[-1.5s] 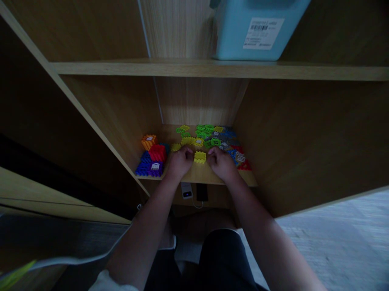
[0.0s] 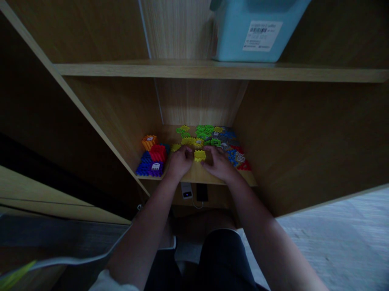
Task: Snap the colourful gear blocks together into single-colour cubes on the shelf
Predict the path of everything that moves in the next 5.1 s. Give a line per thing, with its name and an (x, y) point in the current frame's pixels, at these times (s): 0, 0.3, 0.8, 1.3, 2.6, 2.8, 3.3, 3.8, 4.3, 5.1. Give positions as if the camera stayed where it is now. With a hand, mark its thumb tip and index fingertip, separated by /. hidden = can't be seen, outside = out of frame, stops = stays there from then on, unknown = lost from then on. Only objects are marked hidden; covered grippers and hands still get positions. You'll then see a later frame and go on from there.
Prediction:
flat yellow gear tile: (176, 148) (176, 148) (176, 148) (176, 148) hidden hidden hidden hidden hidden (186, 150)
left hand: (190, 153)/(193, 152) (191, 153)/(193, 152) (191, 153)/(193, 152) (191, 153)/(193, 152) (183, 156)/(183, 151) (184, 155)/(185, 152) (184, 154)/(182, 149) stops
right hand: (203, 162)/(203, 149) (204, 162)/(204, 148) (204, 162)/(204, 148) (204, 162)/(204, 148) (204, 163)/(204, 148) (204, 162)/(204, 148) (201, 162)/(206, 147) (210, 160)/(209, 147) (213, 156)/(213, 147) (210, 158)/(207, 147)

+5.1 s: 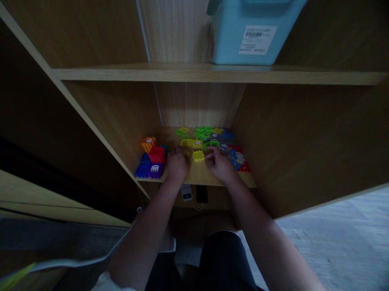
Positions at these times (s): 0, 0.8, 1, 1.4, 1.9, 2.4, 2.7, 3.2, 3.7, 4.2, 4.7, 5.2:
flat yellow gear tile: (185, 152) (198, 152) (199, 155) (200, 156) (200, 156) (201, 154) stops
left hand: (185, 156)/(182, 150) (195, 154)/(197, 153) (196, 156)/(200, 155) (199, 157)/(202, 157) (200, 157)/(203, 156) (198, 157)/(199, 155) stops
right hand: (209, 159)/(206, 149) (205, 158)/(203, 151) (204, 159)/(203, 152) (204, 158)/(203, 157) (204, 159)/(202, 157) (205, 157)/(204, 156) (205, 158)/(202, 153) (206, 158)/(203, 155) (206, 158)/(203, 156) stops

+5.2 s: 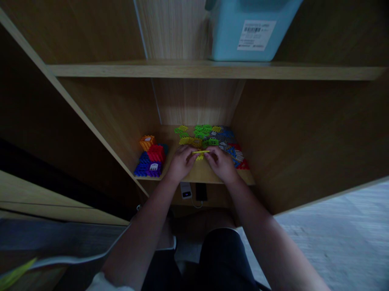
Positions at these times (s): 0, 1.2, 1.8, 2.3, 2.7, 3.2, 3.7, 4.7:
left hand: (198, 154)/(198, 153) (194, 154)/(199, 153) (198, 161)/(194, 146) stops

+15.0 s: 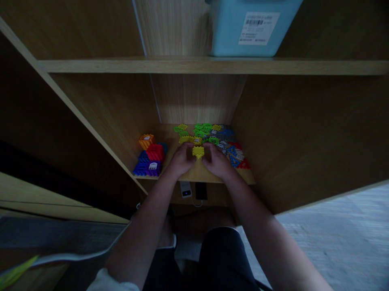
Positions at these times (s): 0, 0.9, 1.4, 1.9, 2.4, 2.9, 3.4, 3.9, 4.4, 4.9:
yellow gear tile with white sticker: (198, 141) (198, 141) (196, 140) (202, 149) stops
left hand: (194, 157)/(194, 146) (189, 148)/(191, 148) (187, 149)/(191, 142) (200, 153)/(204, 147) (199, 151)/(198, 150) (196, 152)/(199, 151) (198, 152)/(200, 150) (198, 152)/(201, 149) (197, 152)/(199, 150) (194, 151)/(198, 149)
right hand: (204, 158)/(202, 146) (206, 149)/(205, 144) (207, 149)/(205, 145) (206, 152)/(203, 148) (205, 152)/(203, 151) (207, 153)/(203, 150) (206, 152)/(203, 150) (206, 152)/(203, 151) (206, 152)/(205, 150) (203, 155)/(203, 149)

